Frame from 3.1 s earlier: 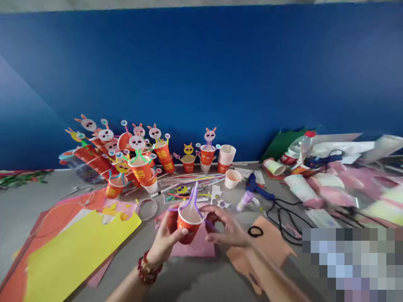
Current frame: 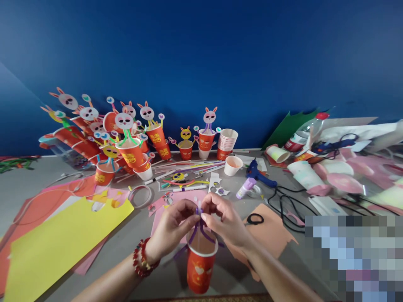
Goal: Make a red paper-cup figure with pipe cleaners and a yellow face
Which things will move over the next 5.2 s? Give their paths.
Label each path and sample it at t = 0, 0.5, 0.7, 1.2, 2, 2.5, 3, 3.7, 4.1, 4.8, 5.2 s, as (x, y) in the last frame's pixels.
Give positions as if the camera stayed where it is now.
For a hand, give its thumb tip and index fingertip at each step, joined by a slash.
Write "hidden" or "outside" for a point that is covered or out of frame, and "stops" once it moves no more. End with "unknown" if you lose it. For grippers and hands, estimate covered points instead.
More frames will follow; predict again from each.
red paper cup with purple arms: (201, 263) (203, 270) (204, 269) (217, 277) (198, 239) (193, 232) (194, 234) (194, 229) (187, 218) (180, 220) (180, 218)
left hand: (201, 215)/(198, 215) (200, 215)/(198, 213) (200, 216)/(198, 213) (201, 227)/(202, 224) (181, 201)/(181, 199) (190, 204)/(191, 202) (187, 201)/(188, 199) (178, 230)/(181, 196) (176, 206)/(186, 201) (170, 215)/(178, 203) (168, 213)/(176, 200)
right hand: (204, 215)/(204, 213) (203, 214)/(204, 212) (203, 216)/(203, 211) (195, 215)/(197, 211) (208, 236)/(189, 196) (195, 251)/(185, 203) (195, 251)/(186, 202) (193, 242)/(190, 191) (202, 231)/(196, 194) (201, 222)/(198, 215) (202, 224)/(202, 222)

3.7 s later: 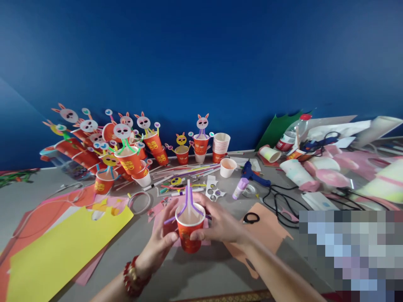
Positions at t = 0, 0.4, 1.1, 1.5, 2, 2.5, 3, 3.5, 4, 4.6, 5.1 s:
red paper cup with purple arms: (190, 229) (184, 220) (178, 221) (177, 220) (178, 221) (178, 221) (179, 223) (181, 222) (183, 221) (185, 208) (190, 214)
left hand: (175, 230)/(178, 199) (173, 209)/(183, 204) (168, 217)/(176, 206) (165, 216)/(173, 203) (168, 217)/(175, 204) (168, 216)/(176, 204) (168, 222)/(175, 209) (170, 213)/(176, 203) (187, 227)/(188, 214) (186, 214)/(192, 217) (192, 220)/(192, 224)
right hand: (190, 240)/(186, 194) (198, 230)/(191, 195) (196, 221)/(193, 214) (198, 223)/(197, 221) (196, 223)/(192, 211) (198, 220)/(195, 218) (198, 218)/(195, 216) (198, 219)/(197, 216) (196, 220)/(195, 217) (195, 223)/(192, 221) (219, 223)/(216, 200)

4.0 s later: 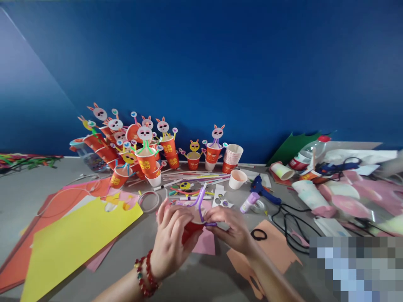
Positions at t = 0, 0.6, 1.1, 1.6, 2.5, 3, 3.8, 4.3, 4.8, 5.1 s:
red paper cup with purple arms: (194, 226) (196, 214) (199, 221) (200, 220) (198, 211) (199, 215) stops
blue hot glue gun: (262, 190) (262, 190) (262, 190) (259, 187) (307, 171) (245, 231) (237, 230) stops
left hand: (197, 232)/(199, 220) (196, 220)/(202, 223) (201, 226)/(201, 230) (199, 224)/(201, 230) (201, 219)/(201, 224) (203, 222)/(203, 228) (204, 225)/(202, 226) stops
right hand: (207, 227)/(207, 223) (206, 230)/(203, 227) (230, 233)/(228, 210) (260, 190)/(261, 184) (299, 180)/(291, 181) (245, 241)/(243, 244) (239, 241)/(244, 245) (240, 242)/(250, 245) stops

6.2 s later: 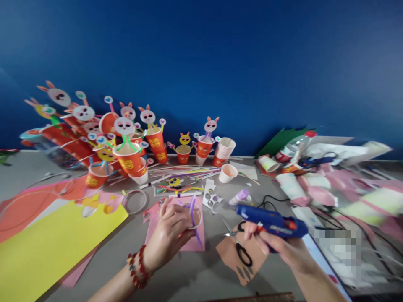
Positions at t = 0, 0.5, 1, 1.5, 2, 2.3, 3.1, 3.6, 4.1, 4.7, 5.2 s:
red paper cup with purple arms: (190, 218) (190, 220) (190, 218) (191, 223) (190, 226) (190, 230) (192, 227) (194, 229) (193, 230) stops
blue hot glue gun: (272, 222) (257, 182) (253, 185) stops
left hand: (194, 228)/(192, 232) (192, 227)/(193, 235) (195, 227)/(192, 235) (196, 231)/(195, 236) (194, 229)/(195, 236) (196, 229)/(196, 233) (196, 229)/(197, 236) (195, 231)/(199, 237) (193, 236)/(198, 240) stops
right hand: (256, 227)/(250, 233) (256, 188)/(258, 185) (258, 196)/(257, 192) (201, 236)/(199, 228) (197, 231)/(195, 225) (198, 229)/(196, 225) (199, 230)/(200, 227) (200, 236)/(202, 230) stops

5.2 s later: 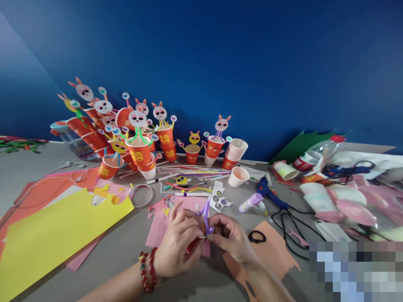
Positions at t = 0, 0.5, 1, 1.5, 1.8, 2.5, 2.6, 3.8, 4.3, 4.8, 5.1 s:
red paper cup with purple arms: (198, 232) (198, 230) (197, 230) (197, 227) (197, 226) (198, 223) stops
left hand: (198, 238)/(204, 242) (203, 236)/(205, 239) (201, 232)/(204, 237) (203, 230)/(204, 233) (202, 230)/(204, 234) (200, 227)/(200, 228) (200, 227)/(200, 229) (199, 231)/(203, 233) (199, 233)/(203, 234) (200, 233)/(205, 235) (201, 236)/(205, 232)

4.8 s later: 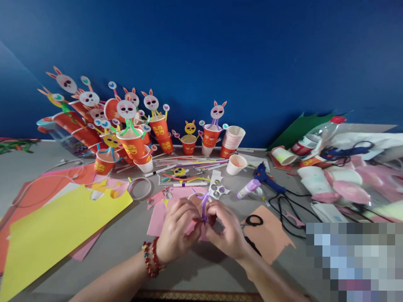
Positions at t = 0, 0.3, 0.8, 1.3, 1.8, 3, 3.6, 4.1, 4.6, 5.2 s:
red paper cup with purple arms: (196, 211) (198, 211) (204, 236) (209, 256) (209, 265) (209, 268) (210, 273) (213, 274) (211, 272) (213, 255)
left hand: (198, 220)/(202, 222) (199, 224)/(202, 219) (189, 212)/(192, 203) (192, 237)/(197, 231) (190, 244)/(191, 243) (191, 239)/(192, 239) (192, 253)/(202, 248) (192, 261)/(199, 254) (190, 265)/(196, 254) (190, 258)/(193, 243)
right hand: (207, 223)/(209, 222) (210, 223)/(211, 223) (230, 236)/(233, 231) (245, 258)/(234, 242) (241, 264)/(234, 250) (239, 261)/(228, 246) (238, 268)/(229, 248) (248, 265)/(230, 247) (231, 260)/(226, 245) (226, 233)/(224, 220)

